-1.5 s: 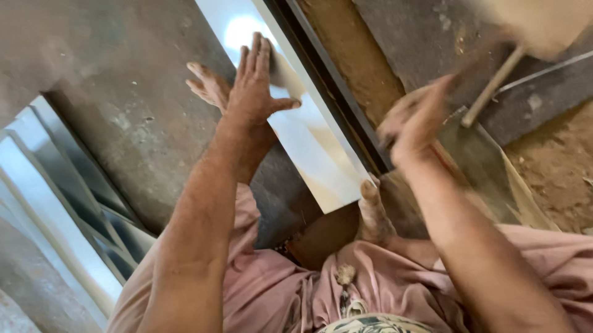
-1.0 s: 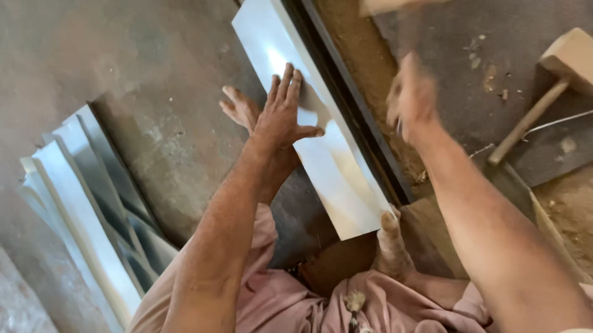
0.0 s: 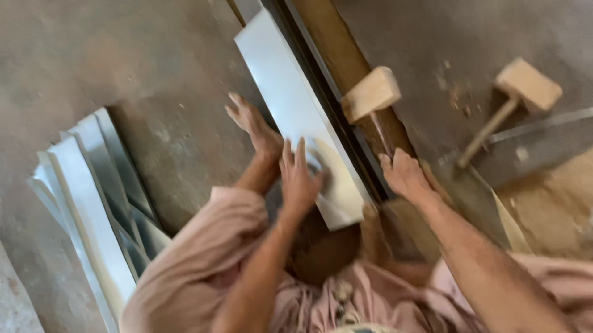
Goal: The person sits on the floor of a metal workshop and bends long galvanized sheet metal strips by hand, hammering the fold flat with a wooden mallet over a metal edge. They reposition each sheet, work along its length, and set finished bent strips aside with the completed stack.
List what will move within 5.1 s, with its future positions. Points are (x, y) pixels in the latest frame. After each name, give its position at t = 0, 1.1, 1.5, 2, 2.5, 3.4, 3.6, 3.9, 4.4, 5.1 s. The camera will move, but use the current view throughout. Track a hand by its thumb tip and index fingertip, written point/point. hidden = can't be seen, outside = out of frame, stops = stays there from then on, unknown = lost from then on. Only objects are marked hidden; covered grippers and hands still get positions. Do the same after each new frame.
wooden mallet with dark handle: (374, 113) (483, 150) (507, 128) (379, 120) (427, 146) (440, 142) (443, 141) (443, 141) (437, 163) (415, 160)
galvanized sheet metal strip: (301, 120) (301, 104) (307, 112) (313, 125) (315, 134) (401, 121) (359, 74) (343, 53) (317, 107) (341, 132)
left hand: (328, 170)/(296, 136) (340, 174)/(295, 142) (349, 185)/(301, 152) (358, 201)/(308, 167) (331, 182)/(319, 175) (461, 218)/(395, 85) (378, 125)/(367, 110) (324, 105)/(320, 99) (312, 110)/(311, 105) (320, 115)/(318, 122)
right hand: (384, 155)/(394, 164) (442, 188)/(430, 202) (439, 165)/(430, 179) (392, 153)/(395, 162) (419, 176)/(419, 186) (417, 147)/(415, 112) (375, 117)/(376, 112) (359, 98)/(360, 85) (433, 207)/(448, 201) (419, 216)/(428, 217)

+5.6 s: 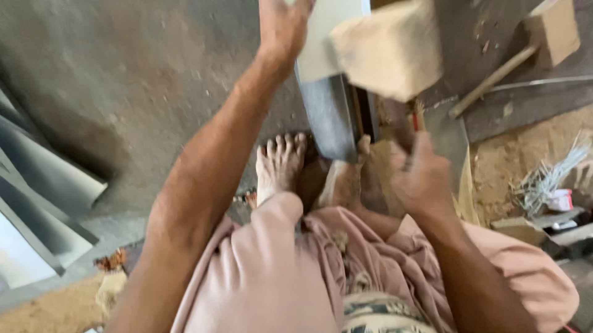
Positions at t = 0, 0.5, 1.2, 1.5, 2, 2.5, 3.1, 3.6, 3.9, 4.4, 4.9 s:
wooden mallet with dark handle: (393, 79) (440, 84) (412, 96) (418, 91) outside outside outside outside outside outside outside
galvanized sheet metal strip: (324, 32) (328, 21) (328, 51) (316, 16) outside outside outside outside outside outside (317, 3)
left hand: (310, 0)/(306, 4) outside (328, 83)/(320, 69) (324, 78)/(312, 68) outside outside outside outside outside outside unknown
right hand: (400, 146)/(412, 139) (404, 147)/(414, 145) (423, 143)/(435, 151) (419, 146)/(423, 151) outside outside outside outside outside outside outside

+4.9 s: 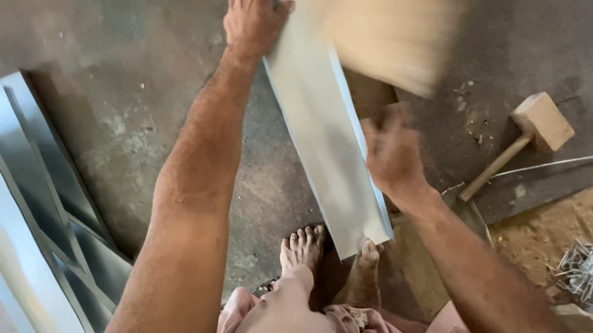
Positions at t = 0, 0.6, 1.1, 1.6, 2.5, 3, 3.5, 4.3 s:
wooden mallet with dark handle: (391, 60) (460, 136) (384, 180) (532, 216) (429, 199) (471, 213) (407, 222) (403, 199)
galvanized sheet metal strip: (327, 125) (324, 136) (322, 151) (318, 148) (334, 153) (343, 156) (336, 150) (331, 130)
right hand: (368, 114)/(377, 120) (401, 177)/(405, 176) (401, 253)/(414, 250) (459, 234)/(457, 238) (438, 272)/(442, 273) (462, 289)/(461, 282) (409, 269)/(421, 262) (419, 268)/(431, 269)

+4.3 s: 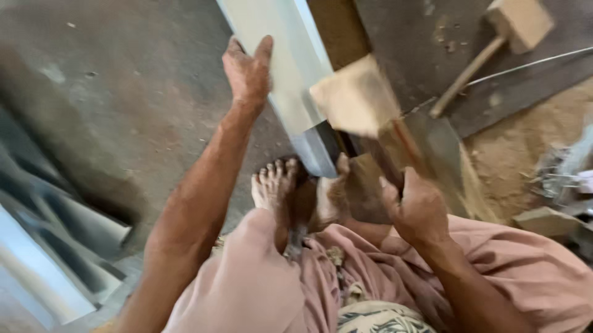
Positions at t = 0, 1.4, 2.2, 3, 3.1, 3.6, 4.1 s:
wooden mallet with dark handle: (365, 116) outside outside outside outside (463, 38) (388, 140)
galvanized sheet metal strip: (283, 51) (276, 23) (278, 27) (276, 27) (278, 26) (284, 46) hidden
left hand: (270, 39)/(260, 36) outside outside outside outside outside unknown
right hand: (384, 182)/(397, 182) (362, 19)/(362, 41) outside (324, 18)/(338, 20) (328, 48)/(346, 52) (370, 118)/(377, 114) (400, 197)/(410, 185)

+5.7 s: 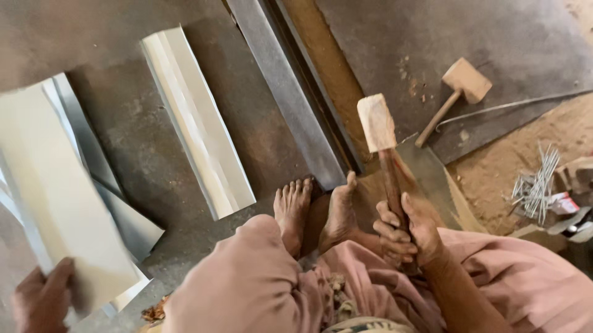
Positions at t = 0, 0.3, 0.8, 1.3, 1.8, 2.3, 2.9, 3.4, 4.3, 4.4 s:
wooden mallet with dark handle: (382, 146) (399, 142) (367, 162) (391, 162) (395, 134) (427, 136) (403, 124) (405, 140) (422, 131) (436, 150)
galvanized sheet metal strip: (60, 199) (135, 106) (304, 107) (316, 127) (322, 130) (319, 125) (327, 121) (328, 133) (322, 122) (321, 122)
left hand: (87, 239)/(75, 244) (162, 181)/(167, 163) (295, 113)/(289, 107) (296, 122)/(298, 120) (302, 121)/(301, 127) (301, 119)/(299, 112) (308, 113)/(304, 110) (305, 121)/(306, 124) (304, 116)/(300, 112) (304, 116)/(301, 112)
right hand: (408, 190)/(400, 222) (401, 202)/(399, 216) (383, 205)/(392, 208) (396, 205)/(401, 212) (398, 184)/(406, 189) (379, 165)/(388, 160) (393, 173)/(399, 179) (399, 184)/(405, 186) (376, 167)/(384, 160) (373, 171)/(382, 165)

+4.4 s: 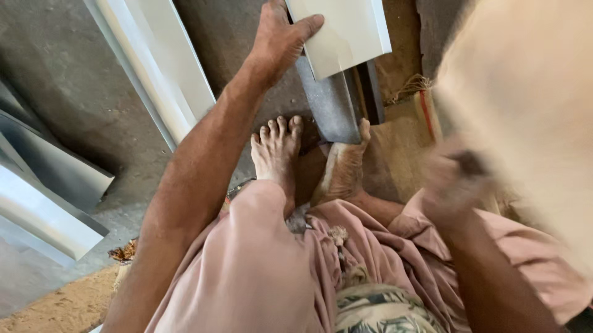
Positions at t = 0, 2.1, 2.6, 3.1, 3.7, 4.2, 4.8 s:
wooden mallet with dark handle: (519, 130) (412, 134) (454, 102) (396, 77) (500, 107) (477, 95) (519, 82)
galvanized sheet metal strip: (341, 31) (329, 36) (324, 37) (320, 39) (343, 29) (343, 33) (330, 36)
left hand: (317, 19)/(311, 9) (298, 4)/(293, 8) unknown
right hand: (408, 139)/(422, 129) (407, 146)/(434, 142) (424, 165)/(427, 172) (405, 134)/(418, 123) (452, 170)/(441, 194) (442, 166)/(435, 174) (466, 155)/(453, 173)

